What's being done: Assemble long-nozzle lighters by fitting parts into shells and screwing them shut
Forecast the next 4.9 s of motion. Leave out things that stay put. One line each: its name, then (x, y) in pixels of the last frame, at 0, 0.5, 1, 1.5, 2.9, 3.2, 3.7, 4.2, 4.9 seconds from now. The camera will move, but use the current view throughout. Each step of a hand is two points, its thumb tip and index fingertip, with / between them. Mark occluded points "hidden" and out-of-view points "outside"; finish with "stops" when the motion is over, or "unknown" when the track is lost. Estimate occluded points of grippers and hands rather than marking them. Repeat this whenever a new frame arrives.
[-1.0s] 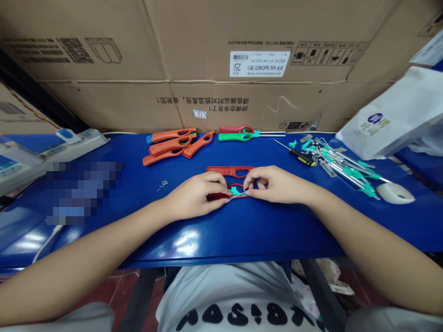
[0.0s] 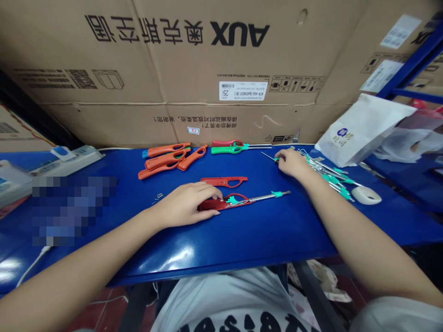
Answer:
black and yellow screwdriver: (278, 160) (279, 170) stops
clear gas tank: hidden hidden hidden hidden (212, 189) (215, 194) stops
left hand: (215, 212)/(220, 202) (222, 217)/(237, 201) (220, 211)/(246, 204) (222, 210)/(241, 205) (224, 197)/(223, 194) (223, 200)/(221, 195) (223, 203)/(225, 198) stops
right hand: (280, 160)/(273, 158) (291, 165)/(290, 158) (295, 166)/(295, 161) (297, 174)/(300, 171) (232, 208)/(230, 205) (237, 208)/(233, 207) (229, 203)/(233, 201) (230, 201)/(231, 202) (229, 203)/(233, 204)

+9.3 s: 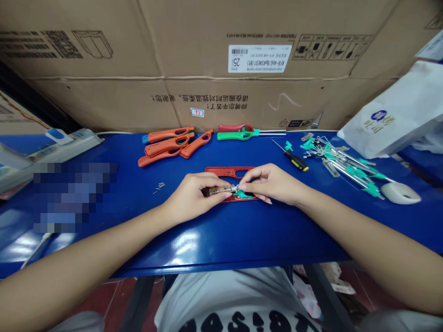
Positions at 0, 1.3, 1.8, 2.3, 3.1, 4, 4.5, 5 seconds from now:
clear gas tank: (221, 190) (221, 188) (222, 189) (215, 190) (217, 193) (216, 196) stops
left hand: (231, 195)/(233, 189) (230, 191)/(233, 184) (231, 191)/(235, 185) (223, 194)/(229, 190) (221, 195)/(226, 194) (220, 202)/(224, 197) (220, 202)/(231, 197) (221, 201)/(232, 199)
right hand: (236, 188)/(239, 191) (235, 185)/(239, 187) (235, 185)/(239, 189) (242, 202)/(229, 184) (246, 198)/(233, 189) (250, 195)/(248, 196) (250, 197)/(249, 198) (252, 194)/(246, 196)

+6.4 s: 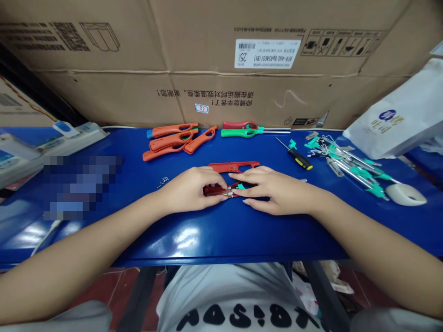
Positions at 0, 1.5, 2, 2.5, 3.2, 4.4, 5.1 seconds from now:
red shell half: (233, 167) (233, 167) (233, 167) (234, 167) (233, 180) (233, 187) (232, 187)
left hand: (226, 198)/(230, 193) (225, 197)/(237, 194) (216, 196)/(223, 185) (217, 189)/(227, 184) (223, 192)/(224, 177) (221, 194)/(226, 185) (221, 195)/(225, 186)
right hand: (248, 202)/(233, 198) (253, 183)/(253, 186) (254, 180)/(248, 175) (255, 173)/(252, 173) (245, 173)/(244, 167) (244, 195)/(237, 180) (245, 194)/(238, 180)

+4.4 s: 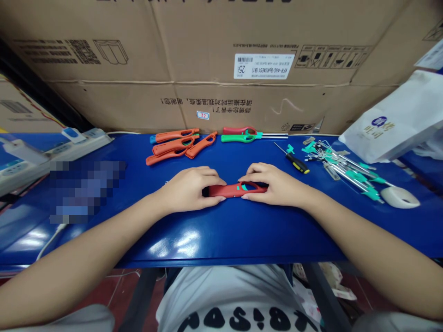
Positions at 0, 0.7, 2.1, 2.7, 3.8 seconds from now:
red lighter body with metal nozzle: (234, 192) (233, 192) (237, 182) (240, 179) (237, 190)
red shell half: (233, 190) (232, 190) (236, 180) (239, 178) (236, 190)
left hand: (221, 197)/(226, 189) (221, 198)/(225, 190) (219, 185)/(219, 179) (227, 193)/(230, 165) (229, 201)/(233, 194)
right hand: (244, 198)/(237, 184) (244, 197)/(237, 183) (251, 188)/(253, 185) (251, 181)/(263, 190) (243, 199)/(242, 196)

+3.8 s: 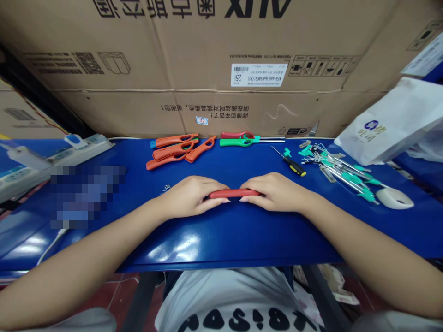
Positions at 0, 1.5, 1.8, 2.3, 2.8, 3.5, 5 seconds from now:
red lighter body with metal nozzle: (235, 193) (229, 188) (212, 177) (220, 187) (223, 187) (224, 190) (239, 198)
red shell half: (234, 194) (229, 186) (212, 176) (220, 185) (222, 185) (223, 188) (238, 198)
left hand: (227, 204)/(232, 197) (221, 193)/(224, 192) (208, 183)/(209, 182) (217, 192)/(218, 190) (223, 195)/(215, 198) (224, 198)/(225, 196) (226, 208)/(234, 195)
right hand: (241, 202)/(240, 199) (246, 192)/(255, 190) (263, 181)/(262, 176) (250, 189)/(249, 190) (249, 190)/(249, 189) (251, 192)/(254, 194) (286, 166)/(295, 163)

